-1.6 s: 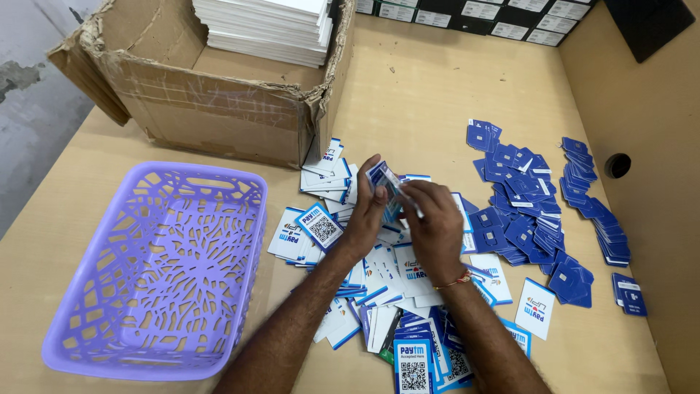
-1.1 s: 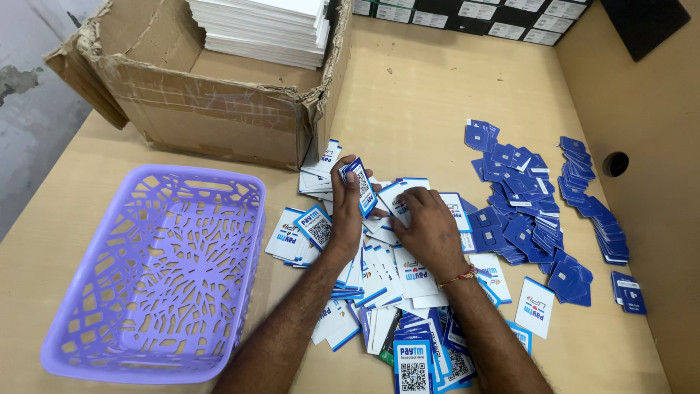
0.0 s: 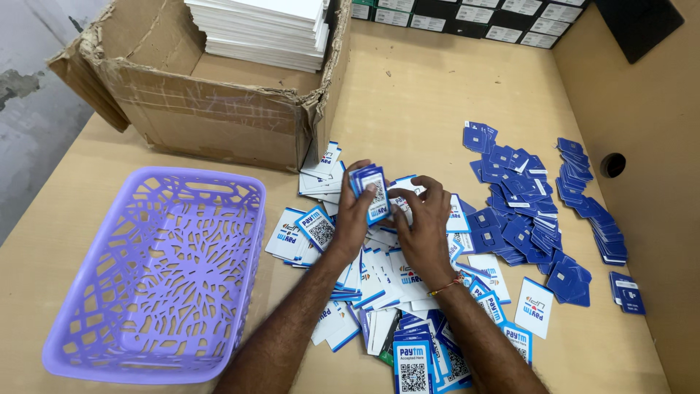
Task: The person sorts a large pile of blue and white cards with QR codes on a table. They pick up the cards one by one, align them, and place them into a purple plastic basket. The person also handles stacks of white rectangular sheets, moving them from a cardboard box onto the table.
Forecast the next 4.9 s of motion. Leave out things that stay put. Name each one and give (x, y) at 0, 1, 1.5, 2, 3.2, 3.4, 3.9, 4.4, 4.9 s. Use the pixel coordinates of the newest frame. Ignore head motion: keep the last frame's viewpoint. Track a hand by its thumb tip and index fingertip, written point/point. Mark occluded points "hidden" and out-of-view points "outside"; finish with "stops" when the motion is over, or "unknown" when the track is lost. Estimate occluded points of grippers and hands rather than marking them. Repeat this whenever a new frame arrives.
stack of blue and white QR cards: (371, 194) (368, 195) (372, 197) (368, 196) (376, 198) (388, 198) (375, 196) (375, 197) (381, 203)
left hand: (372, 183)/(368, 162) (367, 186)/(364, 165) (377, 185)/(371, 166) (352, 177)/(364, 165) (375, 182)/(374, 166) (382, 188)/(384, 170) (370, 180)/(372, 165) (360, 177)/(377, 163) (365, 180)/(387, 170)
right hand: (397, 208)/(399, 188) (416, 211)/(422, 183) (422, 196)/(426, 184) (403, 209)/(406, 190) (443, 197)/(438, 183) (406, 204)/(402, 185) (400, 269)/(409, 224) (420, 208)/(428, 204) (379, 241)/(392, 184)

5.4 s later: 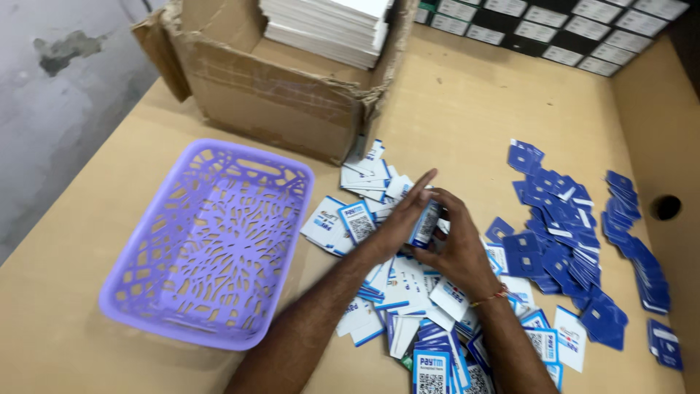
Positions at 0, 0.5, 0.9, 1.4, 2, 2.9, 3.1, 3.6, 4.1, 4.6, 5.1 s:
stack of blue and white QR cards: (425, 221) (418, 186) (225, 209) (217, 215) (226, 211) stops
stack of blue and white QR cards: hidden hidden hidden hidden hidden hidden hidden (447, 202) (366, 184) (398, 184) (404, 189)
left hand: (424, 190)/(435, 173) (406, 177)/(428, 175) (421, 185)/(431, 179) (419, 184)/(429, 180) (423, 183)/(432, 179) (408, 193)/(406, 194) (410, 195)/(410, 195) (412, 188)/(427, 175) (361, 194)/(359, 164) (396, 189)/(403, 155) (395, 177)/(394, 159)
right hand: (414, 252)/(433, 195) (391, 227)/(408, 153) (200, 240)/(202, 187) (197, 244)/(195, 195) (194, 182)/(186, 133) (428, 217)/(449, 185) (423, 217)/(440, 186) (459, 224)/(464, 216) (424, 227)/(451, 201) (472, 206)/(481, 200) (426, 235)/(442, 216)

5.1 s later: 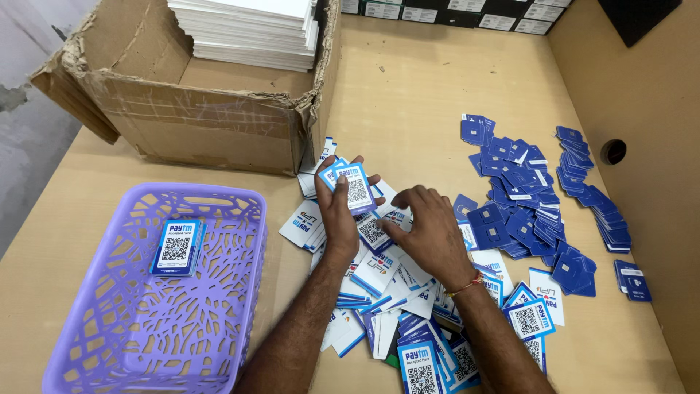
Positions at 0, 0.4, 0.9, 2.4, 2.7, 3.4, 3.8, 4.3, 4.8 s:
stack of blue and white QR cards: (352, 187) (340, 184) (369, 192) (365, 186) (371, 191) (360, 184) stops
left hand: (340, 177)/(337, 158) (325, 176)/(324, 158) (362, 174)/(369, 160) (360, 179)/(361, 160) (355, 176)/(364, 161) (356, 177)/(348, 155) (358, 176)/(352, 153) (354, 177)/(353, 153) (345, 169)/(358, 155)
right hand: (382, 230)/(393, 207) (411, 204)/(415, 177) (407, 264)/(440, 232) (425, 203)/(432, 198) (402, 228)/(386, 213) (382, 220)/(403, 187) (418, 194)/(433, 185) (393, 217)/(400, 190) (415, 197)/(429, 188)

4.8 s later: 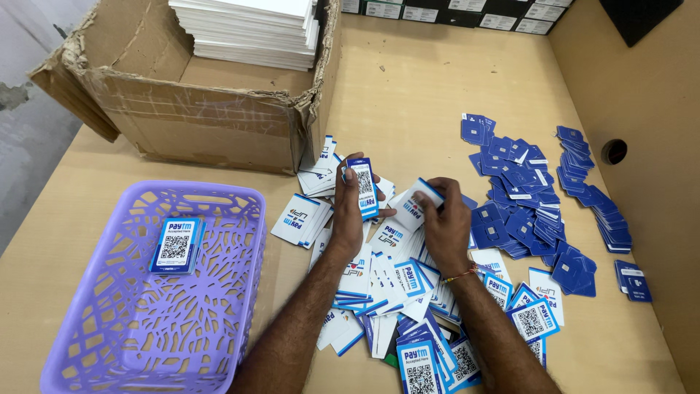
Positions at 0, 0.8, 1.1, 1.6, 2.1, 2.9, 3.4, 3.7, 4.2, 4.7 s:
stack of blue and white QR cards: (362, 188) (359, 190) (360, 190) (381, 197) (356, 190) (373, 198) (381, 210) (378, 179) (141, 254) (143, 249)
left hand: (348, 170)/(361, 156) (336, 170)/(357, 160) (339, 169)/(357, 159) (368, 176)/(384, 167) (336, 170)/(354, 160) (346, 170)/(381, 166) (367, 175)/(383, 161) (343, 171)/(374, 157) (358, 171)/(374, 165) (365, 174)/(377, 170)
right hand: (418, 198)/(432, 189) (373, 245)/(395, 214) (411, 203)/(418, 184) (386, 229)/(393, 220) (384, 228)/(394, 199) (372, 238)/(380, 205) (376, 243)/(380, 189) (366, 220)/(371, 151) (144, 289)/(140, 236) (143, 284)/(143, 244)

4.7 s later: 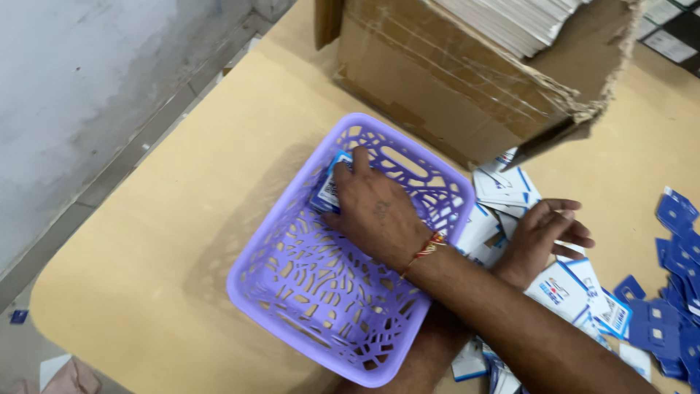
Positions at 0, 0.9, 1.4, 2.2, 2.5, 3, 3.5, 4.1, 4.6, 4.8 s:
stack of blue and white QR cards: (335, 184) (371, 192) stops
stack of blue and white QR cards: hidden hidden hidden (617, 260) (586, 224) (552, 208) (551, 207) (568, 216) (559, 215) (555, 214)
left hand: (568, 213)/(577, 214) (599, 260)/(597, 255) (564, 220)/(569, 214) (610, 268)/(609, 226) (586, 225)/(594, 219) (552, 205)/(558, 190) (548, 205)/(558, 190) (566, 212)/(567, 200) (565, 218)/(563, 200) (563, 217)/(562, 200)
right hand: (327, 222)/(344, 183) (498, 205)/(512, 159) (579, 296)/(575, 258) (666, 254)/(681, 241) (693, 243)/outside (568, 256)/(595, 230) (601, 249)/(623, 233) (597, 268)/(593, 245) (604, 251)/(638, 233) (641, 250)/(659, 240)

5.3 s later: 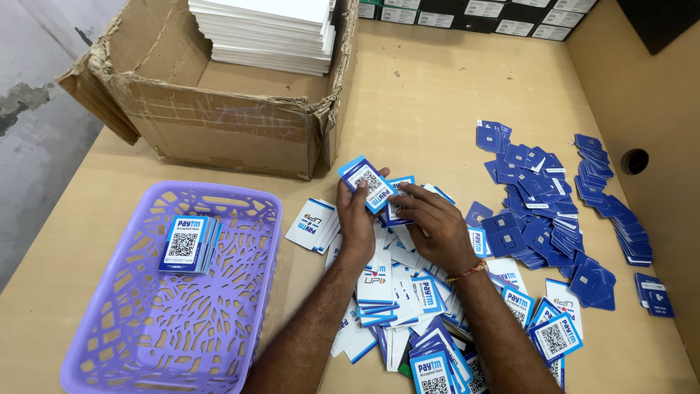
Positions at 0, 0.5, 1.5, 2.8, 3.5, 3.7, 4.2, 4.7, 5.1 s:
stack of blue and white QR cards: (367, 185) (382, 184) (377, 184) (375, 188) (385, 183) (384, 185) (374, 183) (380, 190) (379, 196)
left hand: (361, 178)/(365, 167) (375, 184)/(377, 172) (373, 179)/(374, 172) (368, 178)/(374, 172) (377, 182)/(380, 168) (379, 190)/(378, 172) (373, 190)/(382, 175) (394, 190)/(372, 159) (359, 177)/(374, 165)
right hand: (409, 216)/(403, 215) (418, 210)/(403, 185) (438, 192)/(445, 190) (446, 185)/(464, 173) (418, 207)/(414, 201) (415, 214)/(397, 196) (417, 213)/(433, 196) (452, 180)/(462, 171) (408, 204)/(407, 190)

